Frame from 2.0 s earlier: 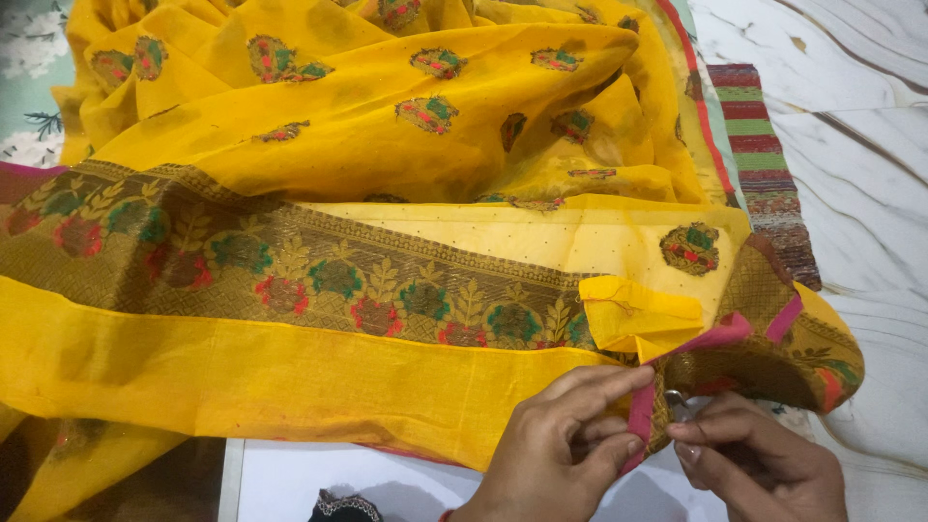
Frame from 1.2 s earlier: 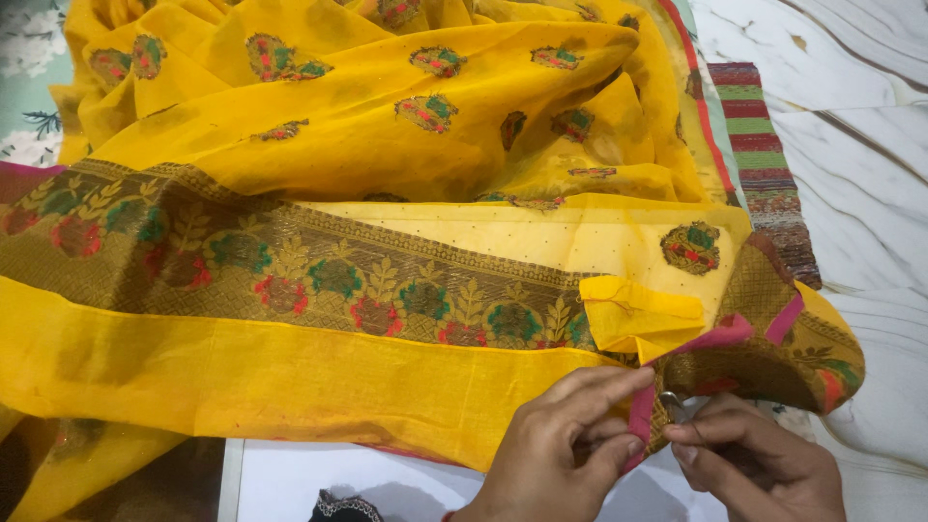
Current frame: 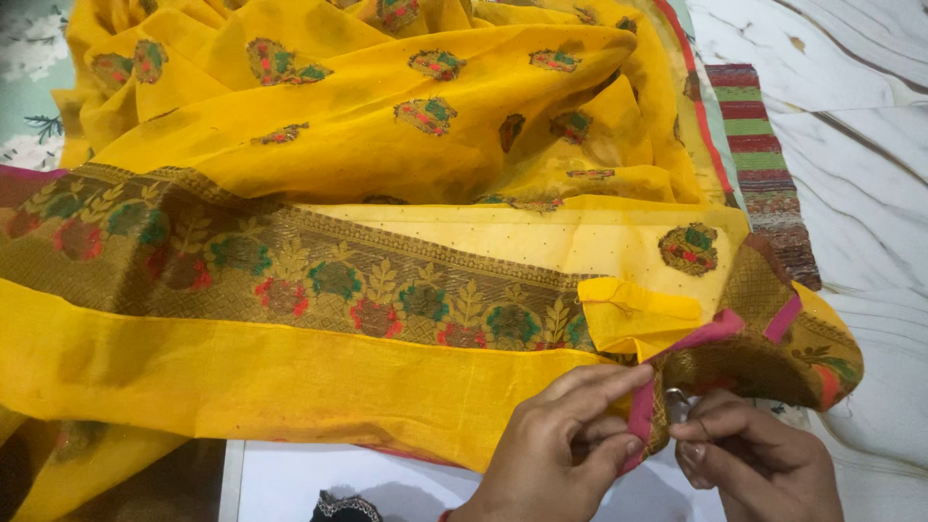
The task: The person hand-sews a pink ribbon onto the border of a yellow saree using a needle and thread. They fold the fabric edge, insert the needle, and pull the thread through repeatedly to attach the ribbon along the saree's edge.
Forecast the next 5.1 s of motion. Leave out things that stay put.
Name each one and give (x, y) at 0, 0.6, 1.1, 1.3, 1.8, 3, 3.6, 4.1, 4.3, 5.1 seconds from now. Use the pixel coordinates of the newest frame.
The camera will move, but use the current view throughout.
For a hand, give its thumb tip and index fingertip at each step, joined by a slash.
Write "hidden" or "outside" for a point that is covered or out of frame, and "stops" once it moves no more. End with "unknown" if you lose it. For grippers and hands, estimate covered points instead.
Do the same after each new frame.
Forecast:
sewing needle with thread: (697, 421) (693, 422) (691, 419) (685, 412) (672, 397) (657, 397) hidden hidden hidden hidden
left hand: (630, 445)/(647, 374) (628, 446)/(646, 374) (629, 447)/(646, 378) (627, 442)/(643, 377) (613, 429)/(631, 366) (619, 442)/(621, 350) (633, 382)/(647, 329) (633, 387)/(648, 380) (659, 430)/(636, 418) (612, 362)/(607, 374)
right hand: (694, 452)/(682, 434) (689, 453)/(678, 435) (689, 451)/(671, 432) (684, 446)/(668, 424) (659, 429)/(658, 411) (672, 417)/(655, 423) (619, 473)/(604, 459) (607, 487)/(594, 467) (625, 488)/(595, 464) (616, 476)/(600, 460)

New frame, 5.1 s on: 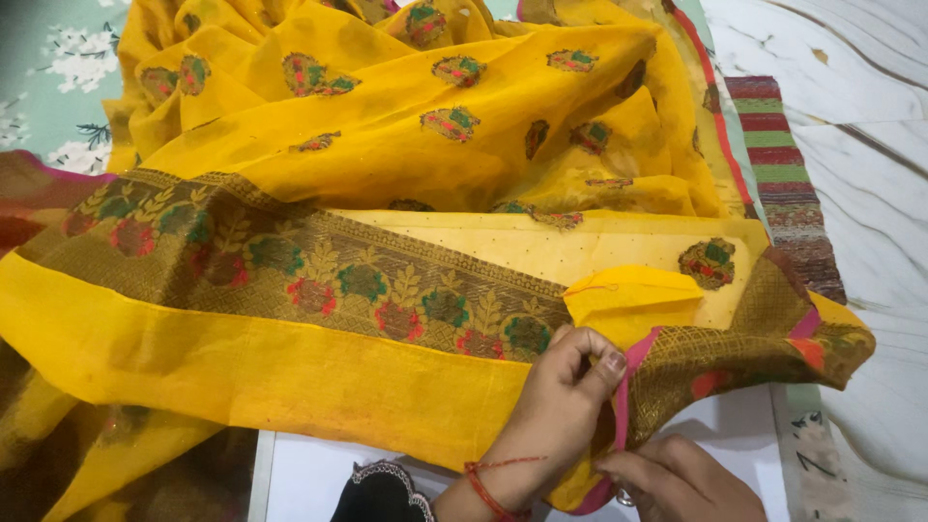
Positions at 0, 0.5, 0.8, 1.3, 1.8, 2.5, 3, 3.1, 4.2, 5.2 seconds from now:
left hand: (620, 361)/(615, 374) (576, 274)/(583, 283) (594, 299)/(619, 315) (612, 344)/(619, 312) (599, 324)/(600, 292) (642, 469)/(639, 478) (603, 374)/(598, 330) (596, 374)/(585, 341) (590, 417)/(558, 406) (573, 399)/(552, 396)
right hand: (624, 475)/(609, 458) (631, 482)/(612, 448) (702, 447)/(716, 413) (650, 443)/(639, 404) (646, 448)/(629, 436) (702, 399)/(739, 425) (657, 487)/(672, 468) (673, 474)/(698, 454) (630, 398)/(631, 367) (623, 429)/(633, 400)

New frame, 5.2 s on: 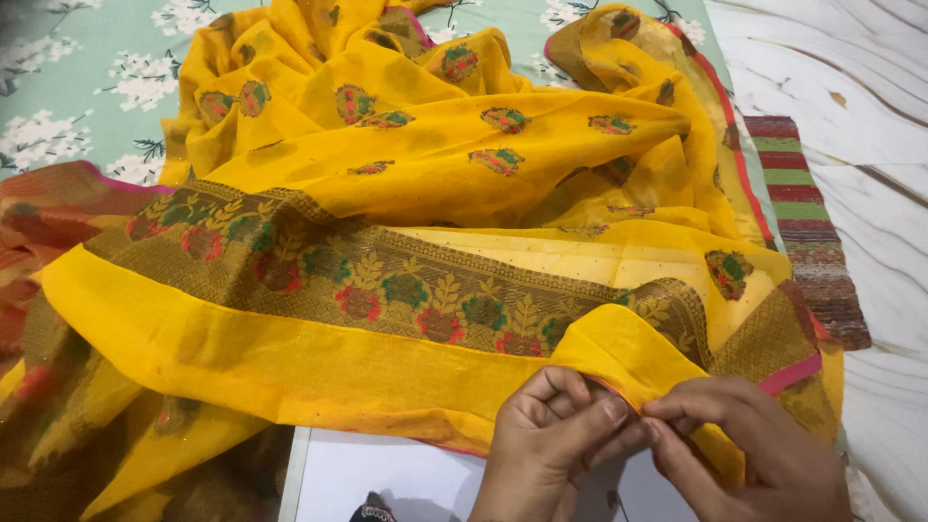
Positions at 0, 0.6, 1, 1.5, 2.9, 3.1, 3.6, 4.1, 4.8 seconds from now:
left hand: (605, 402)/(584, 399) (634, 429)/(622, 380) (637, 435)/(629, 392) (641, 442)/(643, 404) (648, 482)/(649, 394) (644, 469)/(646, 385) (642, 456)/(645, 375) (647, 464)/(648, 380) (648, 464)/(646, 375)
right hand: (651, 432)/(662, 405) (661, 435)/(656, 413) (665, 407)/(685, 383) (684, 410)/(713, 387) (716, 471)/(708, 438) (698, 455)/(685, 419) (693, 452)/(683, 417) (691, 457)/(683, 428) (683, 450)/(688, 427)

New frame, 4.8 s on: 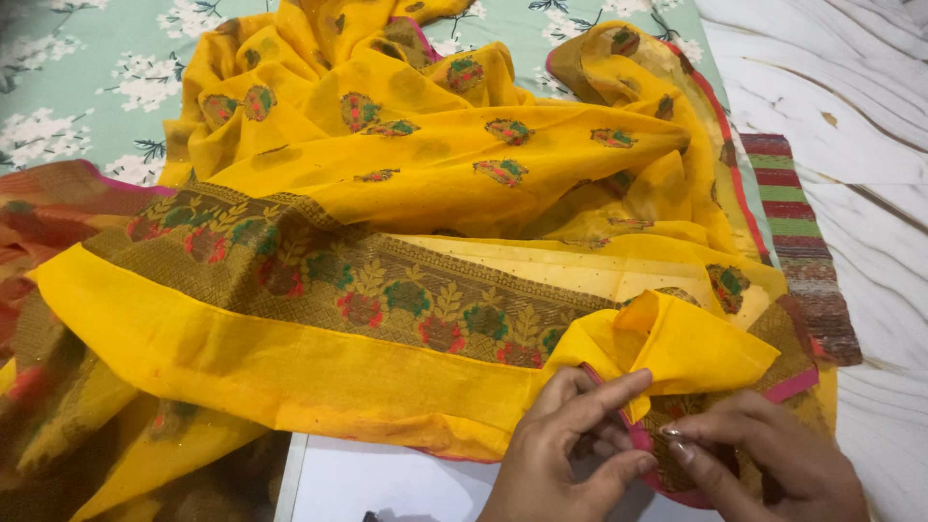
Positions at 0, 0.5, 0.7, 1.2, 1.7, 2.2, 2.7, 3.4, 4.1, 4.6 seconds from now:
sewing needle with thread: (671, 432) (672, 433) (671, 432) (723, 407) (682, 425) (665, 370) (622, 336) (657, 425) (651, 424) (646, 411)
left hand: (647, 466)/(645, 379) (648, 465)/(647, 379) (650, 468)/(649, 382) (636, 468)/(638, 387) (640, 463)/(636, 376) (637, 470)/(644, 377) (633, 463)/(652, 430) (637, 466)/(626, 360) (632, 462)/(624, 351) (631, 455)/(619, 341)
right hand: (679, 453)/(683, 431) (682, 455)/(681, 433) (683, 454)/(675, 434) (702, 442)/(700, 422) (683, 456)/(676, 435) (661, 396)/(642, 356) (635, 354)/(620, 336) (680, 447)/(663, 412) (670, 441)/(659, 412) (660, 421)/(655, 397)

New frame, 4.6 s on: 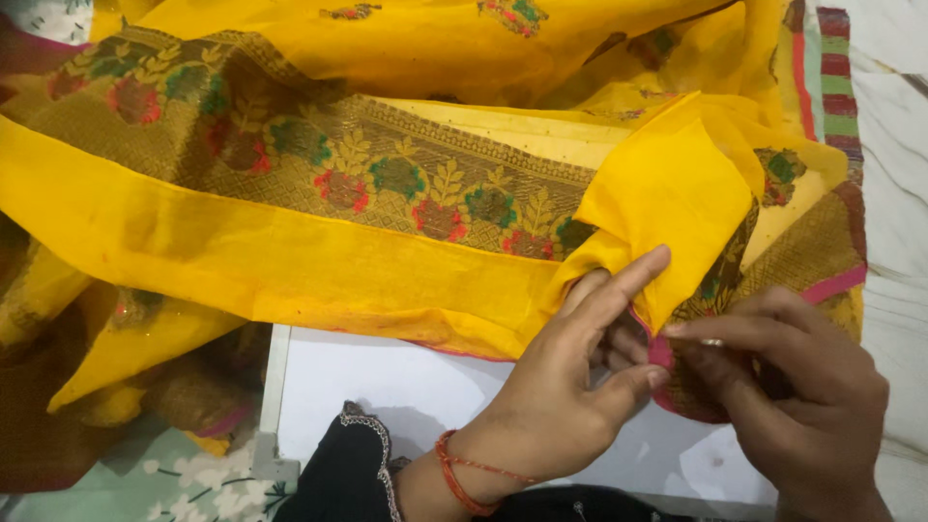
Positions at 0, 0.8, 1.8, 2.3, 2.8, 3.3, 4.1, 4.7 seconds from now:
sewing needle with thread: (677, 338) (690, 341) (690, 139) (687, 293) (691, 289) (718, 297) (720, 289) (720, 289)
left hand: (660, 385)/(665, 255) (659, 384)/(661, 254) (643, 343)/(691, 267) (649, 337)/(660, 227) (654, 344)/(653, 225) (656, 349)/(648, 231) (661, 353)/(649, 234) (662, 355)/(652, 234)
right hand: (691, 349)/(692, 323) (717, 354)/(710, 328) (696, 141)/(695, 132) (702, 300)/(705, 274) (697, 307)/(707, 285) (699, 315)/(706, 291) (702, 321)/(701, 295) (700, 321)/(697, 298)

